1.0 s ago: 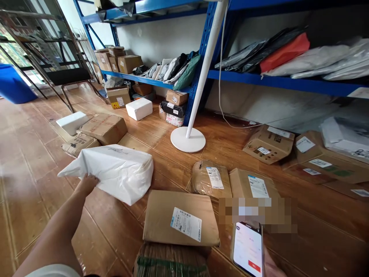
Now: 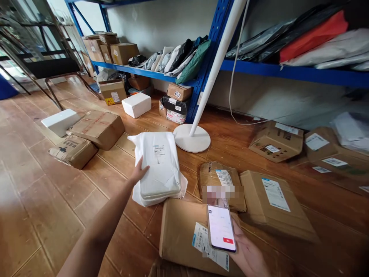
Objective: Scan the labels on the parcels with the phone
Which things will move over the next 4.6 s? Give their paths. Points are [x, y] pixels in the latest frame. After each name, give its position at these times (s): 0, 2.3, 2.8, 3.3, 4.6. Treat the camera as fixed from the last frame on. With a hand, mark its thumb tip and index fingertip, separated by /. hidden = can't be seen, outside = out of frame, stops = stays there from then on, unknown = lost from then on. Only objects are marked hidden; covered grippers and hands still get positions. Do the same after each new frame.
smartphone: [220, 222] [186, 179] [195, 195] [203, 213] outside
white plastic-wrapped parcel: [157, 165] [163, 159] stops
long flat cardboard box: [193, 237] [193, 237] [193, 237] [193, 237] [221, 248]
right hand: [233, 231]/[223, 213] [192, 194]/[185, 171] [199, 212]/[195, 185] [213, 245]/[202, 197] outside

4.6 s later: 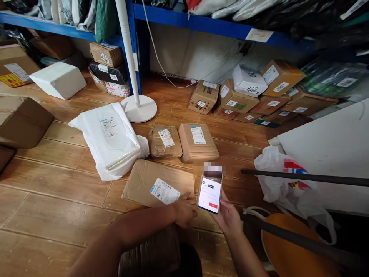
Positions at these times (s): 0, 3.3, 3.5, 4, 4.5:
smartphone: [210, 191] [186, 220] [186, 218] [187, 216] [195, 214]
long flat cardboard box: [160, 187] hidden [173, 190] [171, 193] [171, 193]
worn box with green tape: [149, 252] [149, 252] [149, 252] [138, 253] [125, 252]
right hand: [218, 198]/[214, 185] [189, 226]/[188, 212] [189, 224]/[188, 210] [190, 240]/[190, 205] [194, 234]/[198, 203]

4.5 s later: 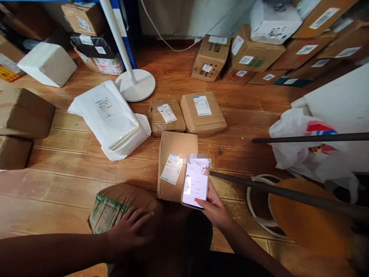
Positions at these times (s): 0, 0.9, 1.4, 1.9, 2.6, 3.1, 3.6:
smartphone: [195, 182] [187, 186] [184, 184] [178, 184] [133, 203] [113, 217] [117, 214]
worn box with green tape: [124, 214] [81, 189] [88, 193] [95, 193] [106, 192] [103, 192] [103, 192]
left hand: [138, 245]/[153, 241] [90, 183]/[88, 162] [102, 217]/[113, 207] unknown
right hand: [194, 198]/[200, 172] [191, 195]/[190, 176] [188, 198]/[186, 175] [183, 197]/[181, 176] [140, 214]/[133, 186] [116, 236]/[115, 199] [120, 233]/[118, 198]

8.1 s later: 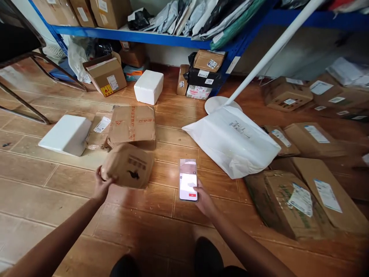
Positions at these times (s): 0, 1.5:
smartphone: [188, 179] [238, 212]
cardboard box with black logo: [128, 166] [218, 212]
left hand: [116, 175]/[106, 166] [218, 201]/[209, 184]
right hand: [193, 187]/[191, 174] [249, 226]/[239, 205]

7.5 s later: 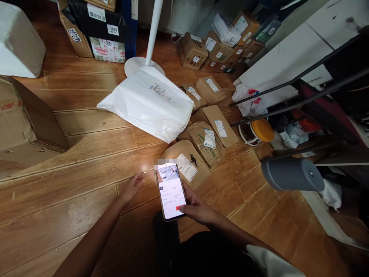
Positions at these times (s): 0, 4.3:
smartphone: [171, 190] [112, 241]
left hand: [144, 180]/[143, 174] [99, 177]/[97, 165]
right hand: [177, 209]/[170, 178] [125, 245]/[108, 223]

